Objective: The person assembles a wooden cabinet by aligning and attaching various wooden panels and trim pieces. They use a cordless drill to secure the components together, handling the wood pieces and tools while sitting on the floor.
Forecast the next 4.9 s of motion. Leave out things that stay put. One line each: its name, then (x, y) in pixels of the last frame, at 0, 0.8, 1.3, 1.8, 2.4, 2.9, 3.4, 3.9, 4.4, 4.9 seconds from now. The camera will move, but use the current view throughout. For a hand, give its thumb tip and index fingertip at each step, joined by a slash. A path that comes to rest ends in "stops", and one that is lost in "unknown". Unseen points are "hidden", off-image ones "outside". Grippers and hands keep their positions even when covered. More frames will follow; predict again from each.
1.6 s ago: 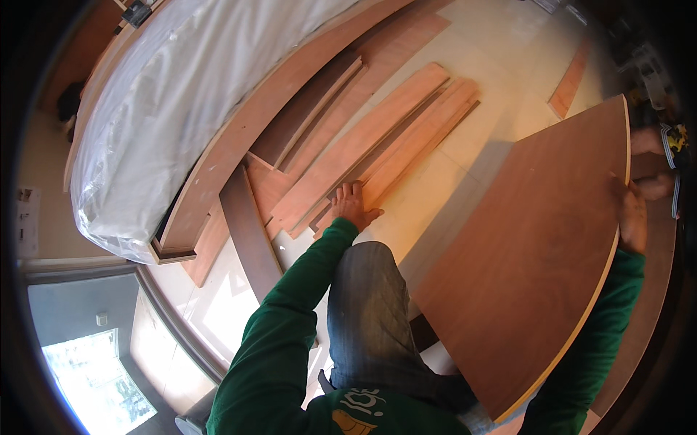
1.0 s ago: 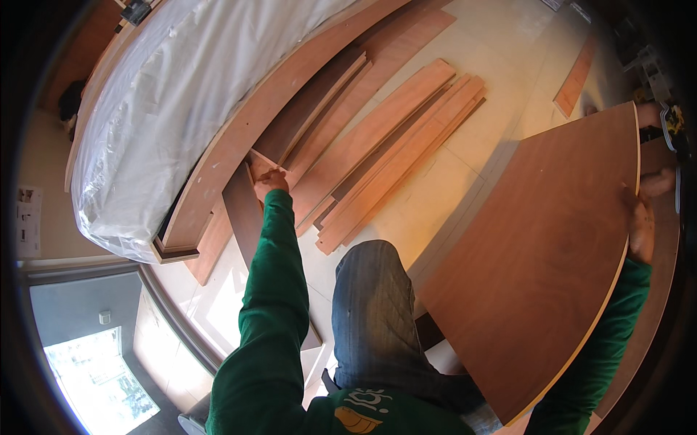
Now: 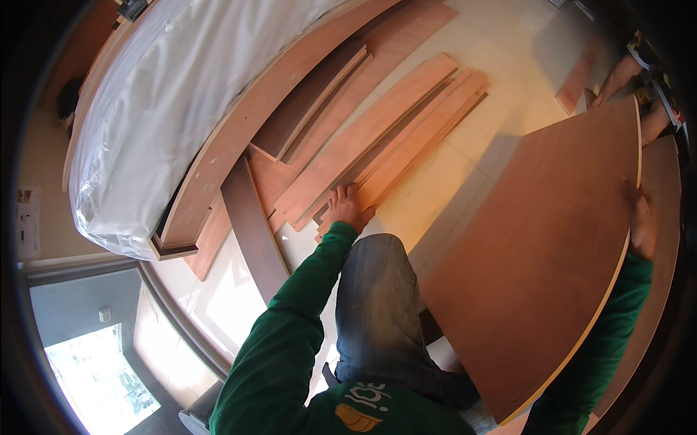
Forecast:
narrow light wooden strip: (405, 147) (414, 138) (413, 138) (426, 150) (409, 135) (371, 102) (372, 105) (392, 145) (396, 146) (394, 151)
left hand: (371, 210)/(355, 186) (362, 210)/(348, 186) (370, 214)/(356, 189) (378, 221)/(365, 196) (366, 209)/(351, 183) (327, 174)/(312, 151) (329, 175)/(313, 154) (350, 212)/(336, 191) (357, 209)/(342, 189) (447, 249)/(428, 243)
right hand: (634, 184)/(622, 181) (629, 183)/(615, 177) (627, 185)/(613, 179) (631, 188)/(618, 180) (631, 198)/(618, 189) (630, 195)/(617, 188) (627, 186)/(615, 180) (631, 193)/(619, 186) (629, 191)/(618, 185) (624, 197)/(612, 186)

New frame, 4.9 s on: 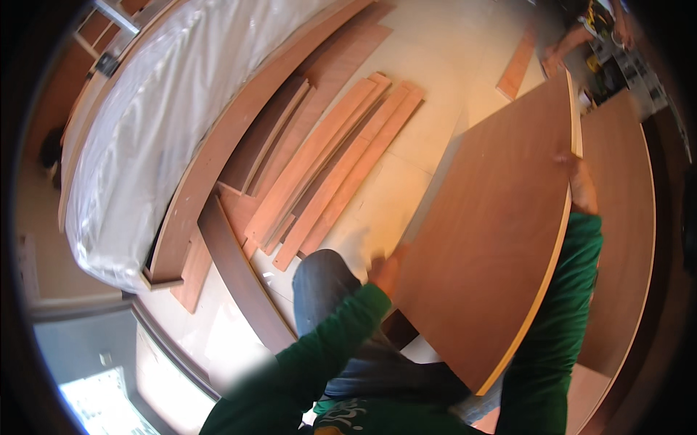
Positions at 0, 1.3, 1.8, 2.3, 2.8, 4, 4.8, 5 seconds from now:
large plywood panel: (495, 228) (365, 213) (376, 204) (388, 206) (384, 204) (382, 205) (380, 204) (376, 204)
dark brown wooden plank: (399, 328) (399, 328) (399, 328) (399, 328) (459, 265) (430, 265) (426, 266) (424, 265)
left hand: (401, 247)/(386, 246) (287, 269)/(285, 287) (297, 292)/(317, 293) (401, 277)/(412, 268) (395, 274)/(406, 266) (392, 276)/(409, 267) (398, 274)/(403, 275) (394, 276)/(399, 278)
right hand: (561, 155)/(549, 150) (445, 236)/(439, 228) (446, 220)/(436, 211) (445, 214)/(432, 208) (450, 259)/(471, 277) (435, 233)/(453, 215) (444, 218)/(436, 223) (441, 219)/(437, 217)

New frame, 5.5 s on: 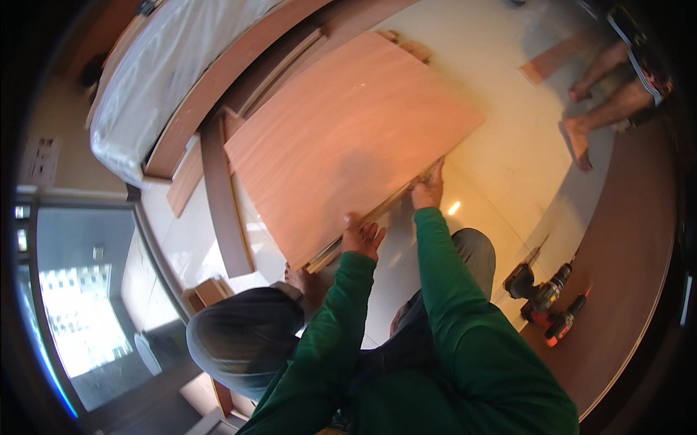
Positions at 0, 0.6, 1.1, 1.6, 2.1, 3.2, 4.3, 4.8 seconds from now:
large plywood panel: (346, 141) (344, 140) (349, 140) (353, 136) (344, 138) (339, 141) (332, 144) (331, 147)
dark brown wooden plank: (379, 210) (386, 207) (388, 206) (394, 202) hidden hidden hidden hidden
left hand: (350, 213)/(361, 219) (356, 214)/(369, 217) (354, 213)/(367, 219) (358, 214)/(368, 216) (363, 213)/(375, 218) (283, 241)/(314, 250) (294, 244)/(313, 243) (294, 255)/(315, 248)
right hand: (419, 178)/(444, 159) (422, 170)/(433, 159) (421, 170)/(425, 161) (451, 157)/(464, 154) (466, 106)/(481, 120) (465, 107)/(481, 122) (467, 99)/(471, 112) (482, 92)/(482, 102)

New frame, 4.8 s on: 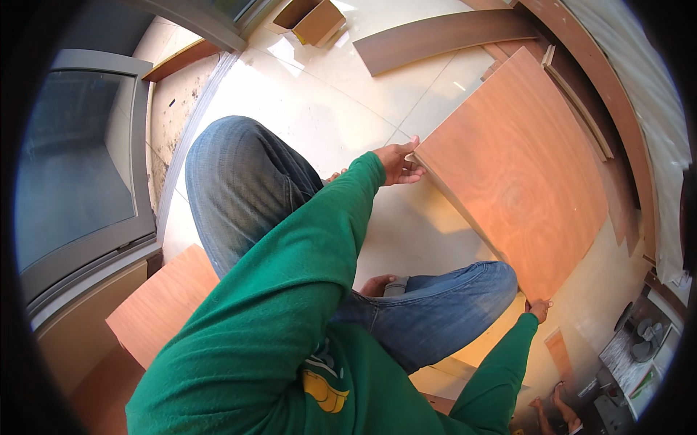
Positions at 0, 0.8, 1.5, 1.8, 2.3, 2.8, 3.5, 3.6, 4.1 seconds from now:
large plywood panel: (525, 169) (524, 164) (521, 166) (523, 178) (516, 181) (520, 183) (519, 184) (518, 184) (516, 177)
left hand: (420, 137)/(426, 157) (426, 121)/(420, 150) (415, 132)/(405, 146) (419, 130)/(409, 143) (419, 129)/(409, 143) (416, 127)/(406, 140) (414, 126)/(403, 134) (413, 125)/(402, 134) (413, 128)/(403, 142)

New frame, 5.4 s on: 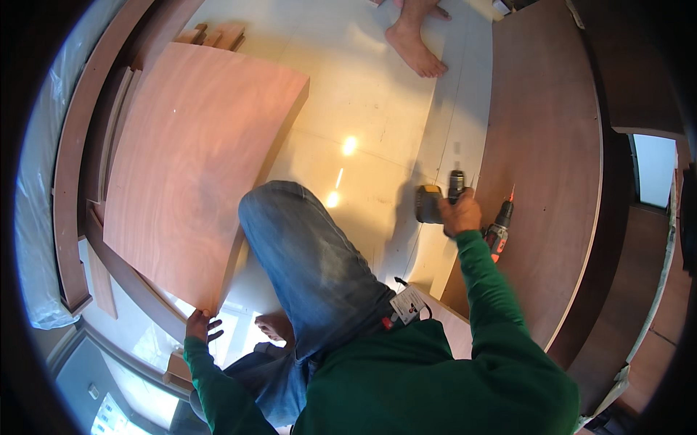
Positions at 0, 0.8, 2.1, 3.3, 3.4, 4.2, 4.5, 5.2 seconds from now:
black and yellow cordless drill: (451, 198) (347, 170) stops
red and black cordless drill: (498, 232) (498, 232) (313, 219) (304, 242) stops
left hand: (206, 309)/(208, 306) (157, 317)/(151, 316) (271, 405)/(261, 395) (257, 430)/(254, 415) outside/(277, 424) (273, 419)/(268, 405) (270, 345)/(259, 337) outside
right hand: (442, 201)/(461, 197) (449, 186)/(478, 175) (309, 244)/(325, 214) (449, 361)/(442, 359) (464, 341)/(458, 337) (527, 314)/(522, 319) (551, 299)/(539, 291) outside

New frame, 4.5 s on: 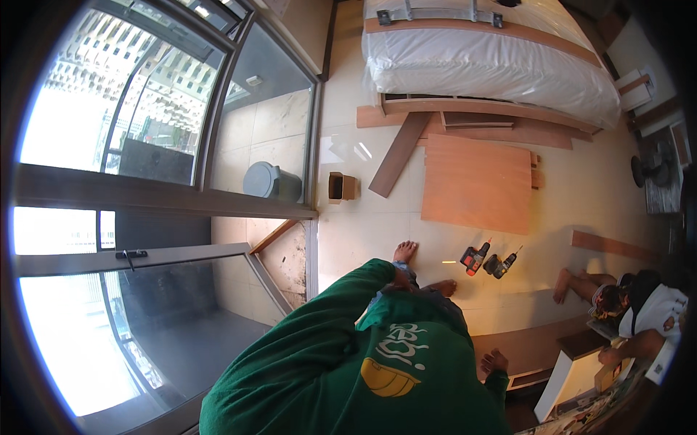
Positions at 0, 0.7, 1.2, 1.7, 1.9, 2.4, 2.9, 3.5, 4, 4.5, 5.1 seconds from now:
left hand: (416, 253)/(417, 246) (388, 297)/(392, 290) (335, 278)/(339, 278) (369, 307)/(367, 305) (390, 313)/(391, 305) (378, 314)/(379, 310) (379, 320)/(388, 320) (389, 322)/(390, 322) (384, 301)/(389, 304) (371, 272)/(366, 268) (401, 191)/(404, 195)
right hand: (495, 349)/(490, 352) (444, 314)/(454, 319) (406, 310)/(418, 320) (434, 330)/(444, 339) (438, 338)/(448, 345) (425, 336)/(437, 343) (434, 337)/(444, 344) (440, 325)/(449, 329) (433, 323)/(442, 330) (412, 299)/(410, 319) (430, 254)/(423, 263)

